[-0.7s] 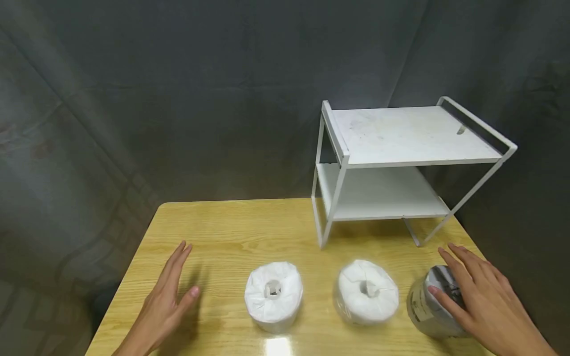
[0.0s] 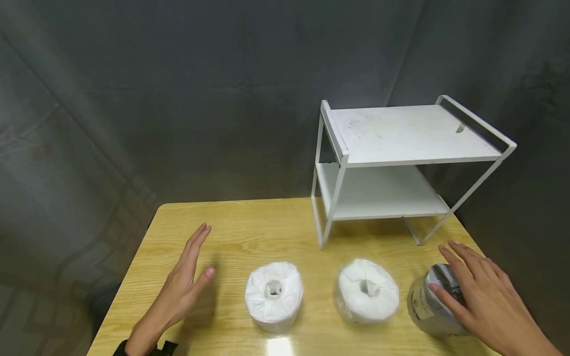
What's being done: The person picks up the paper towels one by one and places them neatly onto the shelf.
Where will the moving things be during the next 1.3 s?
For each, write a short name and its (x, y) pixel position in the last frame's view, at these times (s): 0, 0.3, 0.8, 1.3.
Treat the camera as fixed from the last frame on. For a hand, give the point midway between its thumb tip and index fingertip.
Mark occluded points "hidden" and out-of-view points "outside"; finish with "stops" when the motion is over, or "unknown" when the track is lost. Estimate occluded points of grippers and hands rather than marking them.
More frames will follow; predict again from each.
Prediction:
left hand: (213, 246) (224, 237) (238, 224) (251, 209)

